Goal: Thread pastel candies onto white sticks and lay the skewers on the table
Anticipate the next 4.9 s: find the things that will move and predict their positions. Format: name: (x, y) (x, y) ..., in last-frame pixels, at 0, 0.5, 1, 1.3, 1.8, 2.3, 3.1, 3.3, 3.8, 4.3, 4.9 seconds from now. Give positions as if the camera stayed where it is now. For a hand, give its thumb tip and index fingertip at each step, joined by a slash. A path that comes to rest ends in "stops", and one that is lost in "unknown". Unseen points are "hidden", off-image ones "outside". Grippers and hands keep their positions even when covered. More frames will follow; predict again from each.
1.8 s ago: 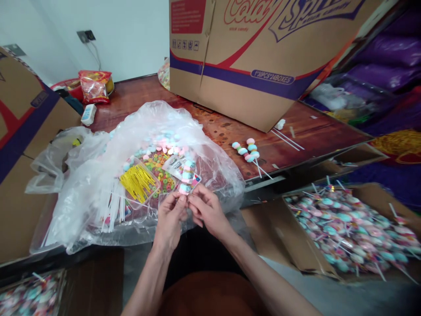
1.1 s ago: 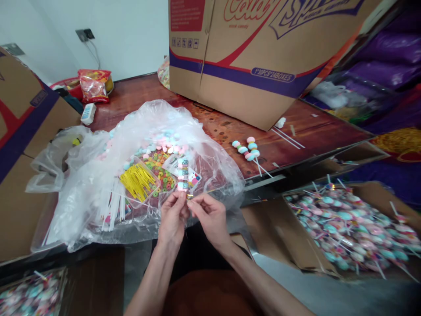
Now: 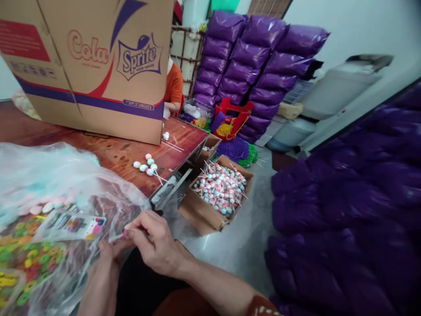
pastel candy skewer in wrapper: (118, 237) (177, 199) hidden hidden hidden hidden hidden hidden hidden hidden hidden
pastel candy skewer: (146, 169) (146, 169) (146, 169) (146, 169) (146, 169) (146, 169) (145, 171) (128, 207) (117, 238) (109, 244) (96, 243)
clear printed candy wrapper: hidden hidden hidden (73, 226) (75, 240) (85, 239) (79, 236) (75, 239) (69, 252) (80, 251) (88, 243)
left hand: (106, 238)/(123, 240) (177, 220)/(173, 218) (73, 233)/(62, 231) (78, 227)/(80, 230) (71, 250)/(77, 257) (80, 240)/(85, 243) (68, 231)/(70, 242) (61, 235)/(64, 246) (51, 250)/(58, 262) (60, 247)/(69, 248) (91, 241)/(103, 237)
right hand: (130, 231)/(133, 241) (189, 210)/(187, 220) (193, 185)/(195, 188) (146, 224)/(139, 220) (90, 234)/(99, 237) (104, 228)/(121, 239) (156, 179)/(156, 183) (148, 208)/(147, 214) (145, 231)/(141, 238) (133, 238)/(134, 248) (118, 243)/(115, 253)

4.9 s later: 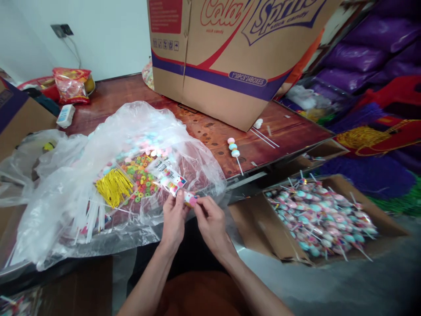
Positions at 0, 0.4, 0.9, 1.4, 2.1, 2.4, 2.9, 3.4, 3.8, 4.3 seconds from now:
pastel candy skewer: (182, 193) (169, 191) (124, 196) (58, 215) (77, 201) (117, 188) (146, 183) (165, 184) (161, 181) (168, 182)
clear printed candy wrapper: (178, 190) (168, 189) (124, 194) (56, 212) (77, 198) (118, 185) (147, 180) (166, 181) (162, 179) (168, 178)
gold twist tie: hidden hidden hidden hidden (109, 189) (113, 206) (137, 197) (162, 201) (169, 201) hidden
left hand: (183, 190)/(186, 191) (177, 195)/(182, 195) (141, 206)/(150, 200) (70, 226)/(79, 224) (82, 212)/(86, 215) (115, 204)/(114, 208) (141, 197)/(142, 204) (160, 196)/(163, 198) (165, 198)/(163, 200) (171, 201)/(168, 198)
right hand: (197, 203)/(192, 208) (184, 213)/(189, 227) (146, 204)/(153, 218) (118, 196)/(120, 197) (118, 189)/(115, 193) (123, 208)/(125, 211) (148, 200)/(152, 205) (167, 198)/(169, 202) (173, 198)/(169, 202) (172, 205)/(169, 207)

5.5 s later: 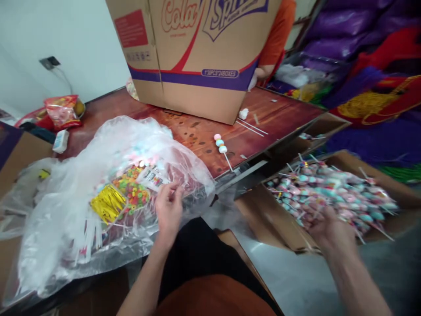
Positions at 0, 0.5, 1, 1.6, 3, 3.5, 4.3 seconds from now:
pastel candy skewer: (221, 145) (221, 145) (221, 145) (221, 145) (186, 203) (176, 208) (174, 207)
clear printed candy wrapper: hidden (155, 181) (160, 195) (165, 195) (149, 200) (150, 202) (158, 203)
left hand: (182, 189)/(182, 185) (159, 184)/(160, 184) (156, 201)/(166, 205) (164, 199)/(159, 202) (139, 195)/(144, 198) (145, 199)/(150, 202) (156, 199)/(157, 198)
right hand: (312, 195)/(312, 208) (199, 201)/(195, 196) (169, 197)/(176, 204) (184, 195)/(194, 210) (206, 207)/(200, 211) (193, 214)/(191, 222) (191, 215)/(189, 223)

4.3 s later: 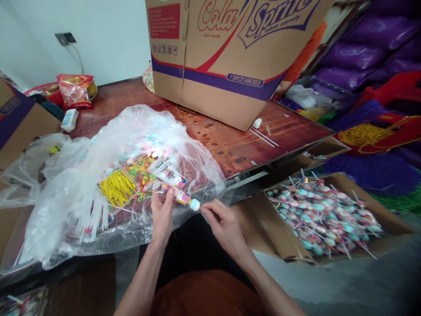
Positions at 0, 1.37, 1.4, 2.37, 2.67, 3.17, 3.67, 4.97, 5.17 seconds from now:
pastel candy skewer: (185, 198) (126, 195) (120, 197) (63, 213) (64, 210) (89, 199) (118, 190) (187, 183) (196, 180)
clear printed candy wrapper: (172, 192) (131, 192) (127, 194) (74, 207) (72, 206) (98, 194) (125, 185) (185, 180) (192, 177)
gold twist tie: hidden hidden hidden hidden hidden (101, 215) (122, 206) (181, 198) (190, 196)
right hand: (204, 207)/(201, 215) (156, 207)/(158, 216) (151, 206)/(154, 217) unknown

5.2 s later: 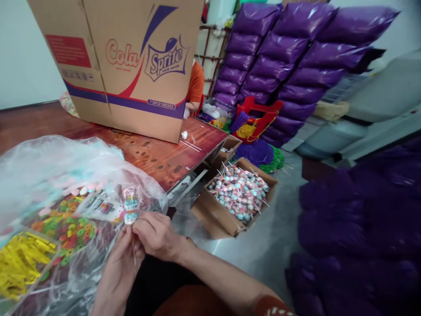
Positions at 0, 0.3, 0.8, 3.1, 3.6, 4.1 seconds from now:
pastel candy skewer: (130, 208) (158, 203) (187, 212) hidden hidden hidden
clear printed candy wrapper: (130, 205) (158, 200) (187, 211) hidden hidden hidden
gold twist tie: (132, 226) (159, 226) (184, 216) hidden hidden hidden
pair of white sticks: (191, 145) (191, 145) (191, 145) (183, 150) (98, 211) (41, 236)
clear tray of gold twist ties: (23, 263) (23, 263) (23, 263) (23, 263) (23, 263) (39, 264)
left hand: (135, 228)/(132, 229) (142, 210)/(158, 215) unknown
right hand: (137, 229)/(134, 233) (163, 217)/(162, 226) (191, 213)/(189, 222) (189, 161)/(190, 157) (114, 219)/(121, 222) (40, 247)/(56, 239)

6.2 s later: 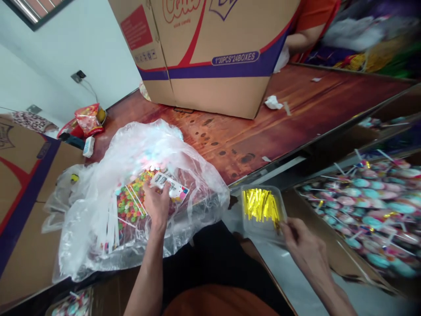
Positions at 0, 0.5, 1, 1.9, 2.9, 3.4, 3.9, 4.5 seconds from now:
pair of white sticks: (136, 199) (136, 199) (136, 199) (136, 199) (136, 199) (136, 199) (136, 199) (121, 200)
clear tray of gold twist ties: (262, 212) (269, 216) (268, 219) (257, 220) hidden hidden hidden hidden
stack of printed candy wrappers: (170, 185) (174, 181) (178, 180) (258, 218) hidden hidden hidden hidden
left hand: (167, 183)/(152, 179) (177, 186)/(158, 172) (181, 181)/(165, 170) (259, 239)/(258, 217) unknown
right hand: (282, 225)/(282, 225) (291, 230)/(292, 229) (292, 235)/(292, 233) (282, 242)/(277, 245) unknown

